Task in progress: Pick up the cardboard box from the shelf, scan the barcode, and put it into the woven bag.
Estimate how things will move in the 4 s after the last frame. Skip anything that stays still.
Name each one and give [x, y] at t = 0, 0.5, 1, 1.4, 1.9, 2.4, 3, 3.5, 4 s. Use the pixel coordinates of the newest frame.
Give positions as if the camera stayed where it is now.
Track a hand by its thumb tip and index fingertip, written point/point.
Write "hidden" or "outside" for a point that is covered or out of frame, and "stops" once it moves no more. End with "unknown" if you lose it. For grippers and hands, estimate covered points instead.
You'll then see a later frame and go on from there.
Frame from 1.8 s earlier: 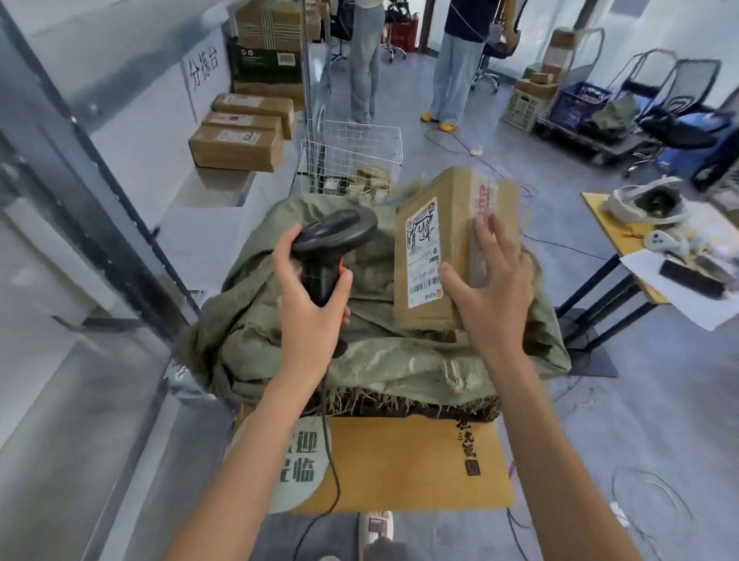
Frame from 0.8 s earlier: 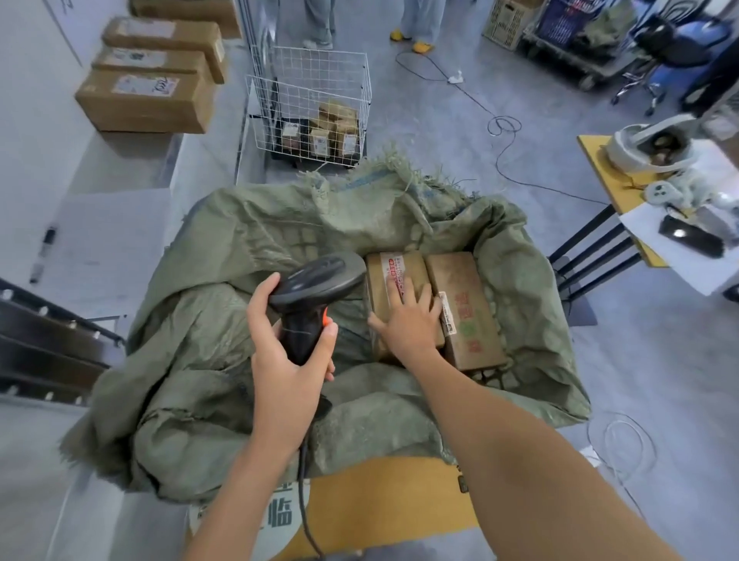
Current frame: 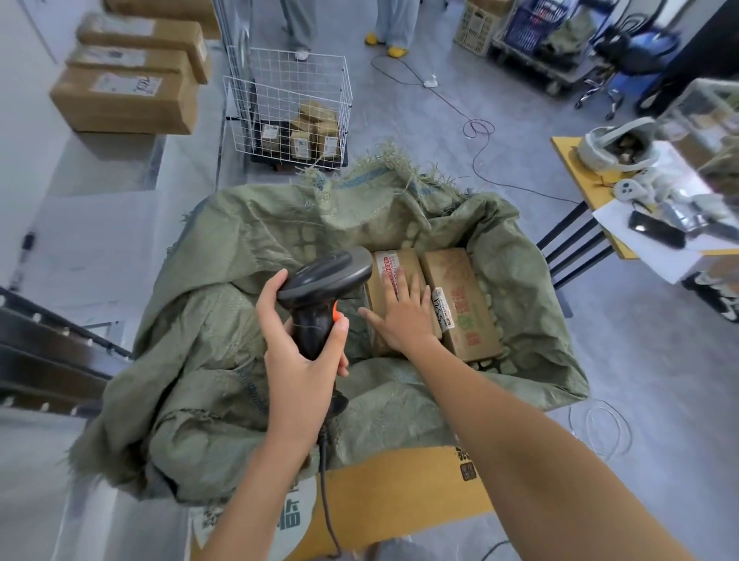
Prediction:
black barcode scanner: [319, 295] [279, 329] outside hidden hidden hidden hidden hidden hidden
left hand: [340, 319]/[294, 272] [311, 346]/[245, 309] outside unknown
right hand: [361, 305]/[388, 269] [323, 278]/[335, 233] [230, 503]/[195, 410] outside unknown

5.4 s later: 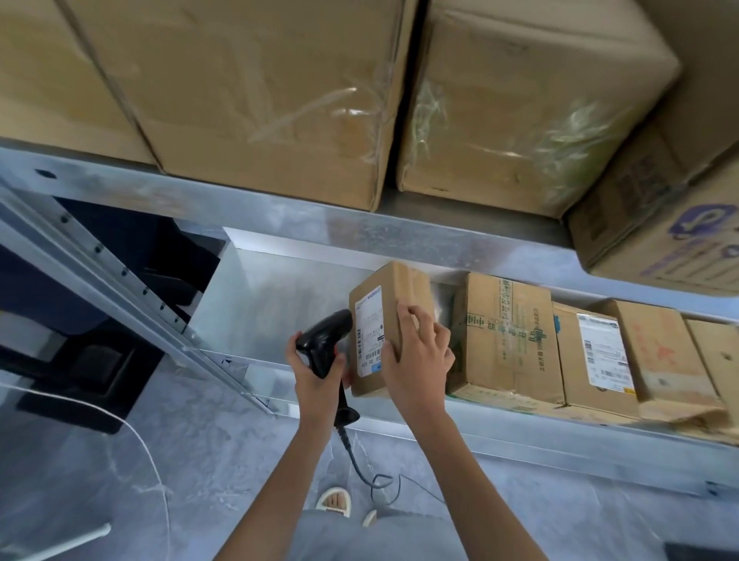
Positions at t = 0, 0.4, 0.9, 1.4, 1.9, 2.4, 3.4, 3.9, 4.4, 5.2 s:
black barcode scanner: [322, 340] [315, 338] [278, 347] [290, 384] [291, 392] [288, 400] [387, 392] outside outside hidden
cardboard box with white and blue label: [390, 326] [384, 325] [390, 317] [401, 322] [402, 329] [402, 333] [543, 401] outside outside hidden
left hand: [338, 354]/[304, 332] [333, 354]/[294, 328] [298, 366]/[261, 323] [303, 407]/[275, 360] [303, 417]/[272, 370] [303, 425]/[271, 376] [387, 418]/[384, 376] outside outside unknown
right hand: [389, 339]/[403, 300] [378, 325]/[390, 293] [405, 332]/[429, 300] [399, 351]/[429, 317] [399, 357]/[428, 324] [401, 362]/[429, 328] [590, 461]/[641, 427] outside unknown

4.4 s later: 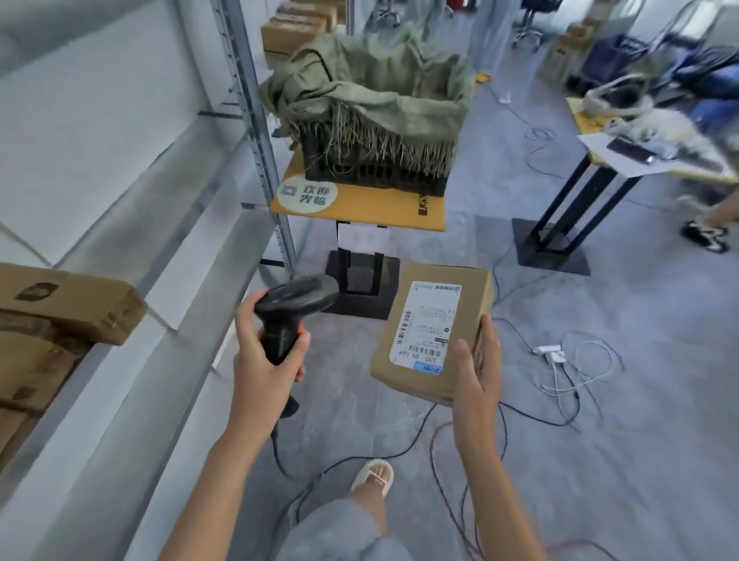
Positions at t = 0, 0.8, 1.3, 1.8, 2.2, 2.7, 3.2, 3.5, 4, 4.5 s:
black barcode scanner: [289, 311] [366, 99] [374, 39] [368, 31] [355, 30] [358, 47] stops
cardboard box with white and blue label: [433, 332] [451, 121] [458, 15] [418, 54] [408, 73] [409, 87] [405, 82] [409, 89] [419, 90] [416, 73]
left hand: [304, 333]/[273, 293] [371, 121]/[356, 76] [380, 56]/[366, 19] [375, 47]/[358, 17] [362, 45]/[346, 15] [366, 59]/[347, 37] [368, 61]/[349, 39] [367, 62]/[347, 42] [368, 62]/[348, 42] [371, 62]/[353, 38]
right hand: [460, 340]/[485, 313] [475, 124]/[491, 103] [475, 19]/outside [422, 62]/[414, 45] [411, 82]/[399, 65] [419, 97]/[400, 89] [404, 87]/[392, 73] [408, 94]/[395, 82] [423, 103]/[412, 86] [418, 78]/[412, 59]

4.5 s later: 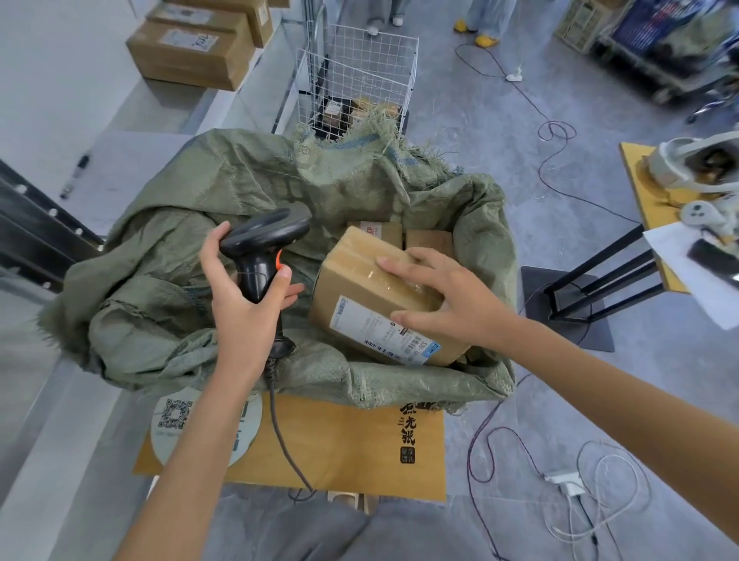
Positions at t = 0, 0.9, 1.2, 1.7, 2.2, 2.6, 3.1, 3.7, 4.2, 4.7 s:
black barcode scanner: [261, 244] [295, 250] [300, 256] [314, 256] [314, 260] [303, 252] [295, 248] [274, 247] [242, 246] [252, 245]
cardboard box with white and blue label: [387, 298] [385, 319] [392, 325] [399, 324] [408, 326] [403, 311] [412, 311] [380, 312] [383, 309] [397, 313]
left hand: [283, 270]/[233, 225] [317, 289]/[277, 220] [324, 292]/[284, 223] [335, 290]/[302, 229] [337, 291]/[304, 230] [319, 275]/[293, 223] [316, 271]/[279, 219] [298, 268]/[249, 225] [270, 266]/[215, 231] [279, 267]/[225, 230]
right hand: [391, 314]/[378, 258] [394, 271]/[411, 246] [395, 274]/[407, 237] [394, 280]/[407, 232] [393, 311]/[380, 261] [401, 351]/[386, 273] [414, 327]/[383, 262] [382, 339]/[365, 271] [385, 334]/[366, 265] [406, 337]/[382, 271]

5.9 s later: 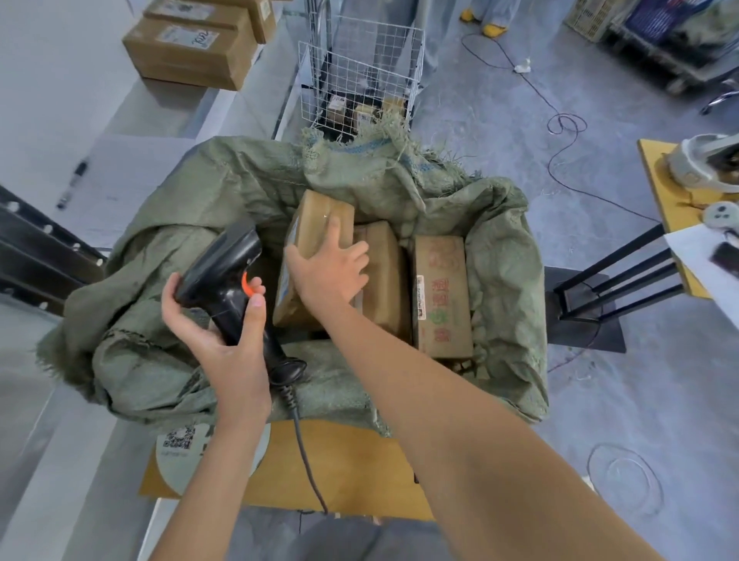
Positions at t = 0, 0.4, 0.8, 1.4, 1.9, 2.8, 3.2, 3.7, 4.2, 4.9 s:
black barcode scanner: [225, 283] [228, 282] [224, 284] [224, 281] [228, 278] [193, 312] outside hidden hidden hidden
cardboard box with white and blue label: [314, 257] [332, 260] [334, 276] [334, 275] [333, 278] [333, 278] [333, 278] hidden hidden hidden
left hand: [256, 294]/[182, 272] [256, 294]/[183, 272] [257, 299]/[185, 277] [258, 299]/[186, 278] [259, 294]/[186, 268] [238, 327]/[151, 294] outside unknown
right hand: [290, 245]/[335, 219] [306, 256]/[345, 223] [308, 277]/[330, 239] [304, 266]/[331, 232] [338, 239]/[350, 209] [303, 284]/[302, 245] [207, 375]/[183, 316] unknown

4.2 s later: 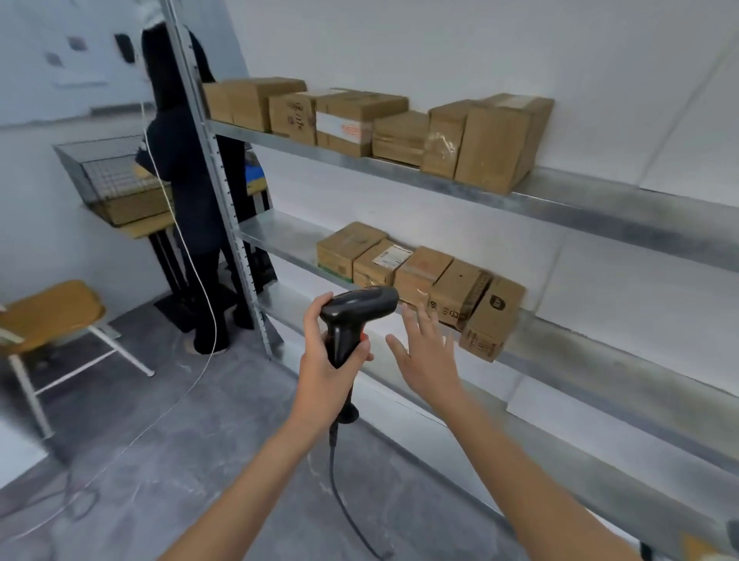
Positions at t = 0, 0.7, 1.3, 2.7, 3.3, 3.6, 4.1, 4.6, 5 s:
black barcode scanner: [351, 319] [271, 248] [284, 224] [283, 200] [273, 192] [267, 188] [267, 197] [265, 200] [260, 199]
cardboard box with green tape: [350, 249] [350, 249] [350, 249] [346, 239] [344, 236] [324, 221] [326, 219] stops
left hand: [365, 341]/[339, 294] [280, 266]/[259, 234] [289, 238]/[277, 213] [287, 208]/[278, 192] [276, 202]/[268, 182] [269, 203]/[262, 175] [266, 212]/[265, 183] [263, 216]/[262, 186] [258, 214]/[256, 184]
right hand: [390, 332]/[405, 302] [311, 268]/[329, 252] [326, 247]/[345, 236] [330, 222]/[349, 219] [329, 219]/[348, 217] [311, 211]/[334, 211] [310, 211]/[332, 206] [306, 207]/[325, 197] [307, 210]/[325, 199]

